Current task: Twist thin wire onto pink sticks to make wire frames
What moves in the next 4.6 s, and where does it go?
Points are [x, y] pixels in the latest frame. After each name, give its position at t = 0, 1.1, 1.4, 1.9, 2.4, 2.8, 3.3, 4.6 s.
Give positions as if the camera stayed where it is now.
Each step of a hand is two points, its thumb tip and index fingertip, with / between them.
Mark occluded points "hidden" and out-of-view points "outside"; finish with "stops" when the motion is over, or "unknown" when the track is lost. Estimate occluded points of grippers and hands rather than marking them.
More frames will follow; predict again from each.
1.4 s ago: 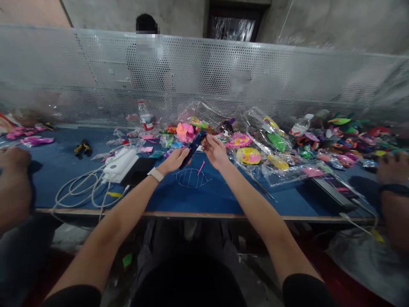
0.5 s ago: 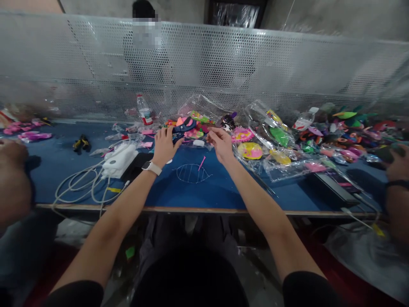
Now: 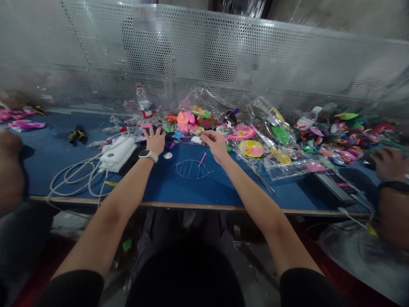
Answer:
fish-shaped wire frame: [192, 169] [192, 169] [192, 169] [192, 169] [192, 169] [192, 169] [193, 169] [190, 142]
left hand: [165, 139]/[169, 133] [193, 142]/[192, 142] [193, 146]/[193, 145] [194, 141]/[191, 141] [105, 103]/[134, 92] [193, 145]/[193, 143] [194, 160]/[195, 158] [183, 128]/[182, 130]
right hand: [200, 134]/[200, 135] [195, 140]/[196, 139] [194, 142]/[195, 142] [197, 136]/[197, 133] [198, 139]/[197, 139] [197, 141]/[195, 141] [198, 146]/[196, 146] [198, 139]/[195, 140]

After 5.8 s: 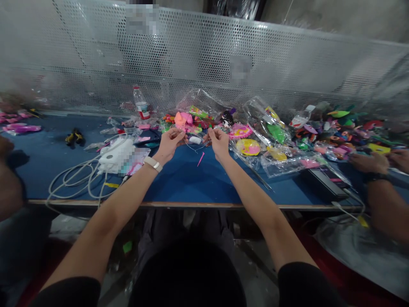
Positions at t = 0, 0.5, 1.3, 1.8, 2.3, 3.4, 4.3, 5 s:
fish-shaped wire frame: [196, 142] [198, 143] [199, 145] [200, 146] [195, 153] [191, 151] [191, 146] [190, 146]
left hand: [186, 132]/[182, 134] [190, 137]/[186, 138] [194, 144]/[191, 142] [196, 150]/[194, 146] [193, 138]/[190, 134] [197, 141]/[194, 139] [195, 139]/[194, 137] [194, 138]/[194, 136]
right hand: [209, 126]/[207, 135] [212, 124]/[207, 134] [206, 128]/[206, 136] [208, 126]/[206, 134] [198, 133]/[198, 142] [198, 138]/[192, 133] [195, 136]/[193, 134] [193, 147]/[190, 133]

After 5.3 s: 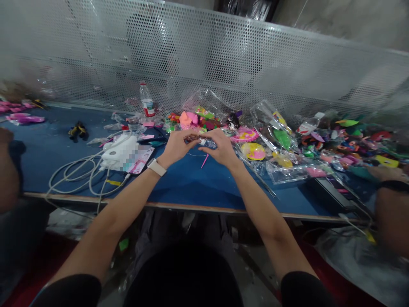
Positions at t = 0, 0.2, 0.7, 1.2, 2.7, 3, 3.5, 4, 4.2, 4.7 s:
right hand: [197, 147]/[198, 138] [203, 136]/[204, 140] [204, 136]/[205, 143] [204, 138]/[205, 138] [199, 145]/[201, 143] [203, 141]/[206, 145] [201, 141]/[201, 134] [201, 140]/[196, 138] [200, 140]/[197, 139] [199, 140]/[199, 145]

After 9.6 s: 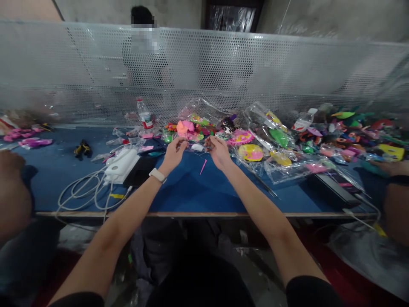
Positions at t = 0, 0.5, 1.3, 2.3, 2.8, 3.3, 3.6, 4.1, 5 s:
fish-shaped wire frame: [197, 151] [198, 155] [197, 159] [196, 156] [197, 154] [197, 154] [199, 162] [199, 164] [196, 161]
left hand: [185, 139]/[186, 140] [187, 139]/[186, 146] [192, 149]/[196, 143] [196, 149]/[197, 150] [196, 150]/[198, 147] [197, 148]/[195, 146] [197, 153]/[197, 147] [198, 157]/[198, 151] [198, 147]/[194, 150]
right hand: [210, 134]/[207, 140] [215, 133]/[213, 135] [193, 149]/[197, 153] [196, 152]/[196, 153] [197, 151]/[197, 152] [199, 150]/[198, 151] [198, 151]/[200, 151] [198, 154]/[199, 154] [197, 155]/[196, 155]

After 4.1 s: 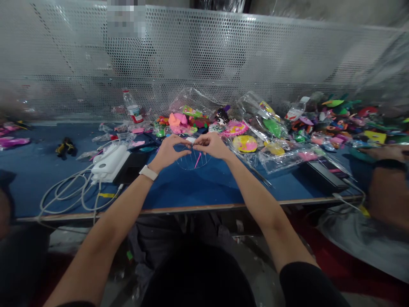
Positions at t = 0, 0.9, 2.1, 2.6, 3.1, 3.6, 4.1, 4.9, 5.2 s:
fish-shaped wire frame: [192, 159] [190, 155] [192, 154] [191, 150] [191, 156] [189, 161] [191, 160] [188, 156] [189, 156]
left hand: [192, 152]/[191, 145] [191, 141]/[187, 144] [192, 149]/[191, 151] [191, 148]/[189, 153] [190, 146]/[189, 144] [190, 143]/[186, 150] [190, 144]/[188, 148] [191, 142]/[186, 149] [189, 143]/[189, 142]

